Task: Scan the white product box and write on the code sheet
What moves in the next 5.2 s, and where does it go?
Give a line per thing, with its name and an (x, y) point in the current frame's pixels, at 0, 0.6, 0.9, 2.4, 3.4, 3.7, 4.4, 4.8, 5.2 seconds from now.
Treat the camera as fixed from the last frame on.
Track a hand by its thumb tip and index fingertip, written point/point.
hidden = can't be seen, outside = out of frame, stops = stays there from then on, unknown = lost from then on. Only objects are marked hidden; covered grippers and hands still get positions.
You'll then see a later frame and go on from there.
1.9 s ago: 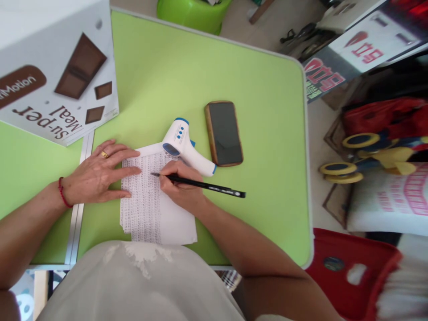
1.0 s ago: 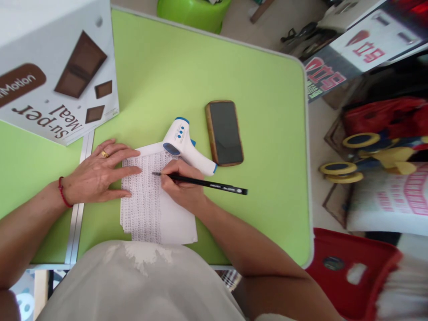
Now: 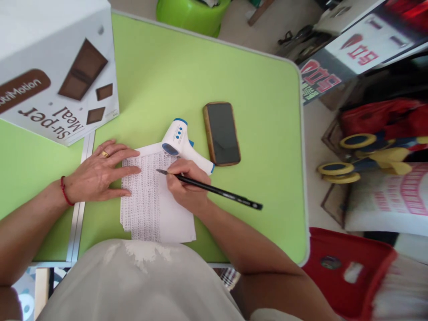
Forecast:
white NutriMotion product box: (59, 73) (59, 73) (57, 81) (112, 118) (118, 122) (118, 123) (116, 121) (97, 96) (77, 78)
black pen: (209, 188) (172, 196) stops
white and blue handheld scanner: (185, 147) (185, 147) (172, 146) (151, 210) (151, 206) (152, 206) (152, 205) (156, 183) (173, 139)
left hand: (132, 193)/(139, 173) (63, 152)/outside (69, 135)/(41, 91) (108, 158)/(97, 129) (109, 160)/(97, 131) (110, 162)/(99, 133) (109, 161)/(98, 133) (104, 155)/(90, 129) (95, 139)/(67, 98)
right hand: (169, 173)/(168, 179) (165, 170)/(149, 164) (176, 161)/(178, 147) (130, 208)/(134, 198) (132, 209)/(135, 206) (132, 210)/(136, 205) (132, 208)/(135, 204) (140, 195)/(144, 181) (168, 151)/(173, 145)

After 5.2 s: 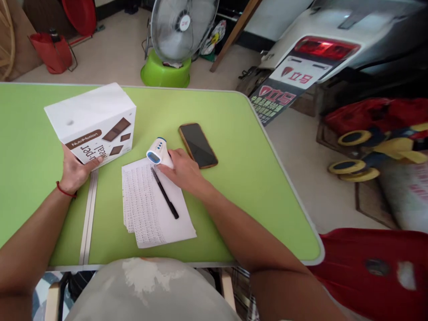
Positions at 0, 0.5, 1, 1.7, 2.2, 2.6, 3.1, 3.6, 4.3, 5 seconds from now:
black pen: (165, 193) (166, 194) (181, 184) (182, 179) stops
left hand: (105, 159)/(89, 136) (100, 160)/(45, 133) (139, 196)/(144, 185) (140, 202)/(143, 190) stops
right hand: (161, 164)/(165, 160) (157, 181)/(158, 180) (158, 169)/(157, 164) (153, 177)/(152, 177) (151, 180)/(150, 181) stops

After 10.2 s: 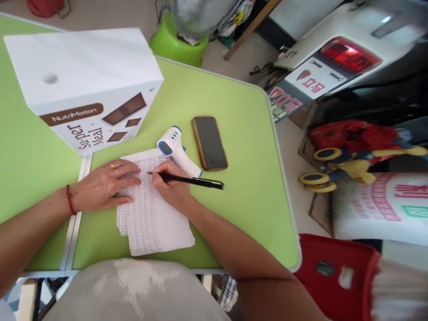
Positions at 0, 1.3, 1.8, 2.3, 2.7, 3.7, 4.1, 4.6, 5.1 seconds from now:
white NutriMotion product box: (84, 86) (84, 86) (84, 86) (84, 86) (84, 86) (84, 86) (84, 86) (84, 86) (96, 104)
black pen: (186, 179) (181, 183) (182, 183) (182, 182) (187, 180) (194, 186) (167, 207) (167, 246) (167, 246)
white and blue handheld scanner: (177, 150) (177, 150) (177, 150) (177, 150) (177, 150) (177, 150) (177, 150) (171, 150) (181, 141)
left hand: (135, 199)/(141, 184) (135, 200)/(141, 185) (135, 199)/(141, 185) (135, 199)/(141, 185) (136, 200)/(141, 184) (135, 199)/(140, 185) (132, 199)/(138, 184) (93, 160)/(8, 123) (97, 148)/(73, 119)
right hand: (156, 175)/(156, 180) (153, 180)/(152, 183) (154, 180)/(153, 183) (155, 179)/(154, 182) (157, 177)/(157, 181) (161, 174)/(159, 178) (156, 180)/(147, 178) (171, 164)/(175, 150) (170, 167)/(173, 148)

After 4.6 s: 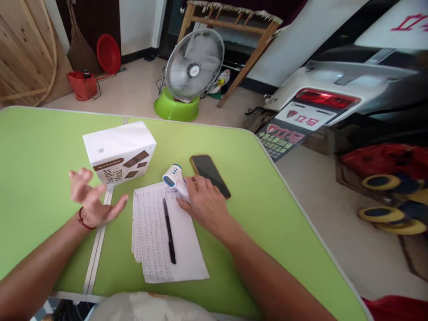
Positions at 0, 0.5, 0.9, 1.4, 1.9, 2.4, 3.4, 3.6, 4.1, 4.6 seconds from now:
white NutriMotion product box: (120, 152) (123, 153) (145, 175) (149, 177) (149, 177) (150, 177) (152, 175) (152, 175) (152, 175) (136, 155)
white and blue handheld scanner: (178, 182) (180, 175) (176, 199) (173, 199) (174, 197) (175, 198) (176, 197) (177, 196) (177, 196) (177, 181)
left hand: (120, 188)/(88, 168) (123, 180)/(108, 162) (141, 197)/(131, 178) (143, 198)/(134, 181) (144, 197)/(135, 180) (145, 197)/(136, 182) (146, 197)/(137, 179) (146, 197)/(138, 180) (146, 197)/(138, 180) (134, 186)/(122, 166)
right hand: (181, 195)/(183, 182) (176, 195)/(178, 181) (165, 214)/(161, 214) (162, 213)/(157, 208) (163, 211)/(159, 207) (165, 211)/(161, 211) (165, 210)/(162, 205) (165, 210)/(162, 207) (166, 209)/(162, 207) (166, 198)/(168, 190)

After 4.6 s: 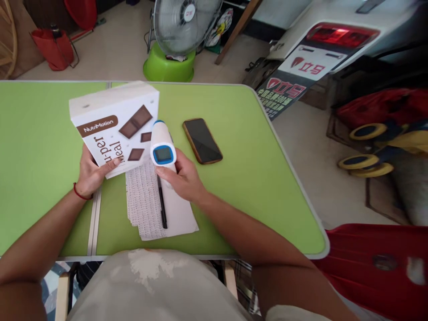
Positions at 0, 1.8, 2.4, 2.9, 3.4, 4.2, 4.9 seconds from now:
white NutriMotion product box: (117, 128) (95, 123) stops
black pen: (162, 201) (193, 172) (188, 169) (189, 170) (185, 170) stops
left hand: (121, 161)/(106, 142) (126, 179)/(125, 166) (145, 200)/(147, 180) stops
right hand: (154, 169)/(156, 160) (169, 162)/(162, 159) (161, 170)/(162, 174) stops

